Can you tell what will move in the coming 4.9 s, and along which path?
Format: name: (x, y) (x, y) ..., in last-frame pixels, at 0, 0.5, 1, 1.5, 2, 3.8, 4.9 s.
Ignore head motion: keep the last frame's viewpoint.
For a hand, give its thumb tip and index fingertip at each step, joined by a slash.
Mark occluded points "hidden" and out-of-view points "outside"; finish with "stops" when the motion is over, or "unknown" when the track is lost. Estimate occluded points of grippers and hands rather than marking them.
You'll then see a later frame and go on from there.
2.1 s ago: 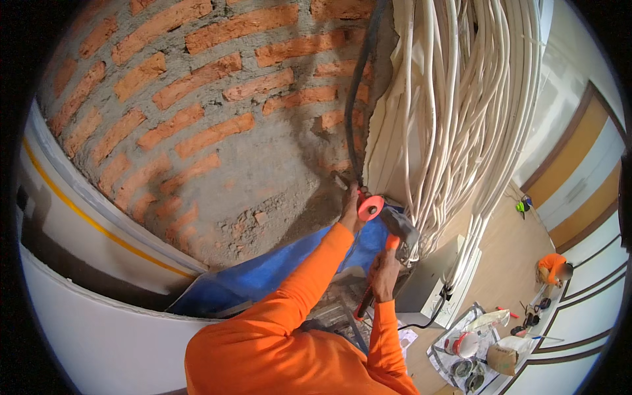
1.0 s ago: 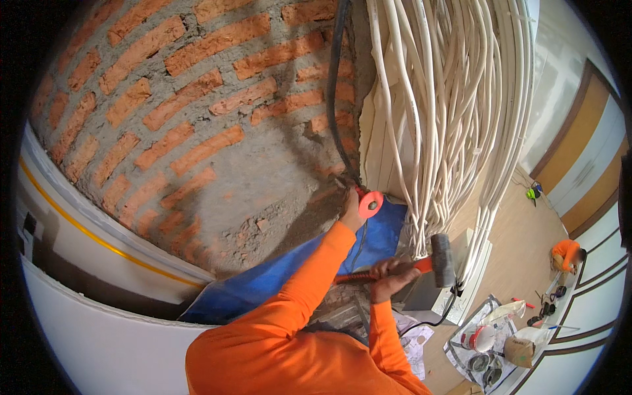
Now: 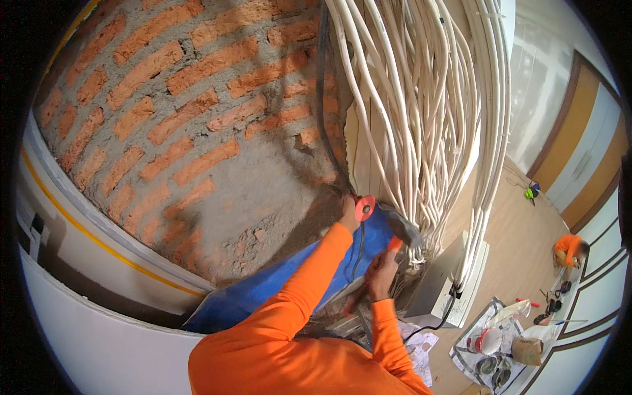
chisel with red hand guard: (359, 204) (335, 239) (346, 231) (350, 224) (354, 216) (320, 234) (332, 168)
sledgehammer with orange and black handle: (389, 255) (396, 277) (402, 280) (407, 291) (369, 271) (373, 280) (350, 231)
left hand: (348, 187)/(358, 184) (333, 217)/(337, 227) (340, 208)/(343, 215) (346, 202)/(347, 211) (348, 198)/(351, 203) (315, 212)/(319, 222) (324, 166)/(329, 167)
right hand: (387, 247)/(378, 260) (403, 272)/(387, 289) (410, 276)/(392, 292) (415, 288)/(395, 297) (365, 266)/(364, 275) (377, 274)/(367, 292) (353, 232)/(355, 247)

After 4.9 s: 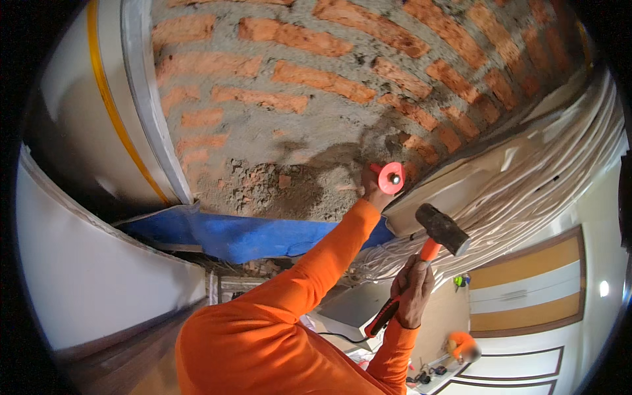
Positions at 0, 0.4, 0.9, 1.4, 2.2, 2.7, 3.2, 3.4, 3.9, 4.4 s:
chisel with red hand guard: (387, 177) (395, 156) (405, 165) (397, 149) (379, 217) (378, 177) (379, 167) (383, 174) (362, 195) (362, 163)
sledgehammer with orange and black handle: (422, 263) (432, 190) (439, 189) (432, 169) (390, 257) (468, 256) (434, 199) (396, 206) (423, 263) (366, 197)
left hand: (382, 170)/(386, 174) (407, 174)/(404, 164) (397, 154)/(400, 152) (398, 154)/(402, 150) (382, 202)/(387, 205) (374, 163)/(379, 160) (376, 156)/(379, 156) (375, 160)/(380, 160) (361, 181)/(361, 186) (360, 155)/(366, 155)
right hand: (430, 268)/(412, 274) (433, 204)/(426, 216) (427, 186)/(427, 195) (425, 174)/(422, 187) (398, 247)/(384, 264) (484, 253)/(455, 250) (440, 192)/(420, 208) (399, 198)/(390, 215) (438, 262)/(414, 276) (376, 197)/(370, 215)

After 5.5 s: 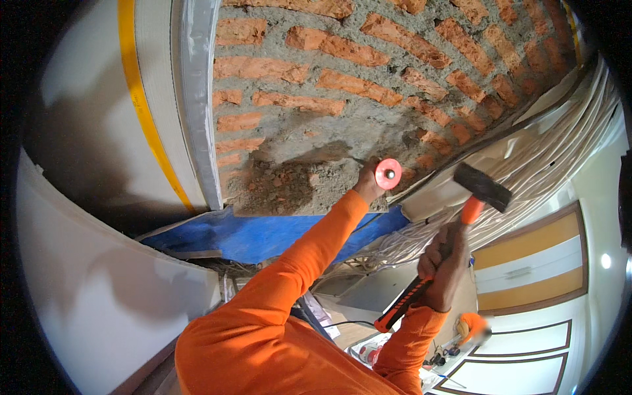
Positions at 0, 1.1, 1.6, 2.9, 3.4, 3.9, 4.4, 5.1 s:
chisel with red hand guard: (385, 173) (368, 206) (354, 227) (376, 230) (381, 229) (379, 224) (370, 209) (377, 212)
sledgehammer with orange and black handle: (458, 229) (379, 251) (387, 300) (398, 315) (402, 315) (412, 301) (381, 253) (388, 269)
left hand: (381, 159)/(385, 161) (372, 189)/(373, 198) (366, 212)/(357, 221) (382, 216)/(381, 220) (388, 216)/(385, 219) (384, 210)/(384, 213) (379, 200)/(379, 204) (382, 198)/(381, 203)
right hand: (468, 228)/(445, 242) (382, 249)/(377, 259) (390, 296)/(379, 305) (398, 312)/(385, 320) (402, 314)/(393, 322) (414, 299)/(402, 307) (387, 255)/(372, 258) (395, 267)/(380, 271)

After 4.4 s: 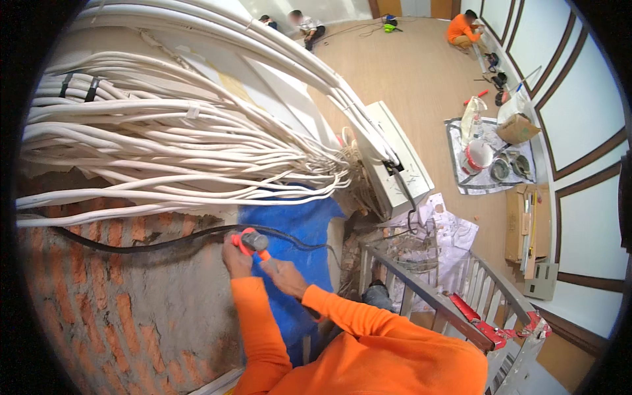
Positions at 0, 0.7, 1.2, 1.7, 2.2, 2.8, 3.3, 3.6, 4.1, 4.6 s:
chisel with red hand guard: (240, 241) (243, 234) (242, 247) (241, 256) (218, 267) (217, 256) (220, 258) (217, 258) (248, 264) (249, 244)
sledgehammer with orange and black handle: (271, 263) (293, 253) (286, 264) (310, 246) (290, 270) (248, 286) (254, 287) (254, 283) (305, 289) (300, 282)
left hand: (231, 229)/(234, 231) (228, 228)/(231, 230) (229, 242)/(233, 243) (227, 249)/(232, 250) (209, 256)/(213, 256) (211, 248)/(215, 252) (212, 247)/(215, 252) (214, 248)/(217, 252) (234, 252)/(240, 254) (234, 236)/(238, 238)
right hand: (271, 260)/(278, 269) (291, 244)/(294, 263) (279, 258)/(290, 272) (306, 241)/(313, 257) (281, 270)/(296, 279) (249, 296)/(252, 285) (246, 297)/(258, 289) (252, 291)/(264, 284) (296, 288)/(307, 299) (287, 285)/(292, 286)

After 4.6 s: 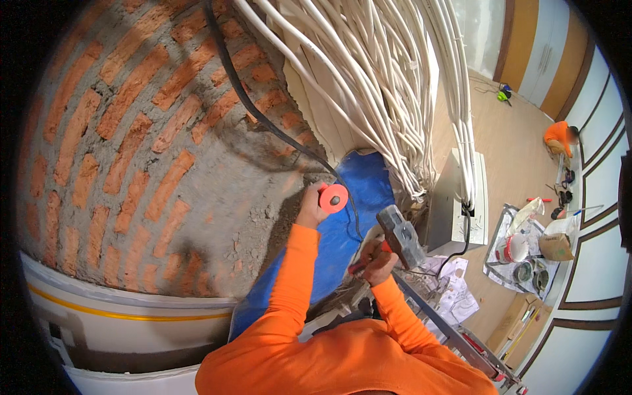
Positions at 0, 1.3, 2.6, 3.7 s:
chisel with red hand guard: (330, 197) (320, 185) (332, 193) (342, 187)
sledgehammer with orange and black handle: (383, 250) (363, 222) (401, 230) (365, 222)
left hand: (320, 181)/(324, 185) (316, 174)/(325, 176) (319, 179)/(324, 185) (330, 175)/(336, 180)
right hand: (377, 245)/(366, 252) (358, 219)/(357, 229) (400, 224)/(390, 237) (370, 225)/(366, 238)

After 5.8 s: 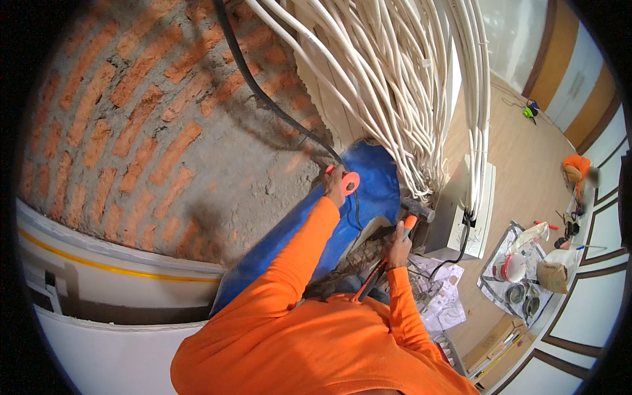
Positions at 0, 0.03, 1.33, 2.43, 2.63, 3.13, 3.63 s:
chisel with red hand guard: (345, 181) (344, 181) (344, 181) (339, 182) (343, 182) (324, 180) (336, 178)
sledgehammer with orange and black handle: (403, 234) (405, 233) (369, 223) (364, 212) (375, 218) (395, 220) (365, 224)
left hand: (342, 188)/(346, 174) (342, 189)/(345, 174) (343, 177)/(349, 179) (326, 164)/(336, 171) (327, 166)/(338, 171) (312, 167)/(319, 170) (320, 164)/(330, 165)
right hand: (402, 223)/(398, 240) (403, 223)/(399, 239) (361, 222)/(368, 233) (364, 210)/(369, 221) (369, 213)/(372, 222) (393, 213)/(388, 231) (356, 213)/(357, 227)

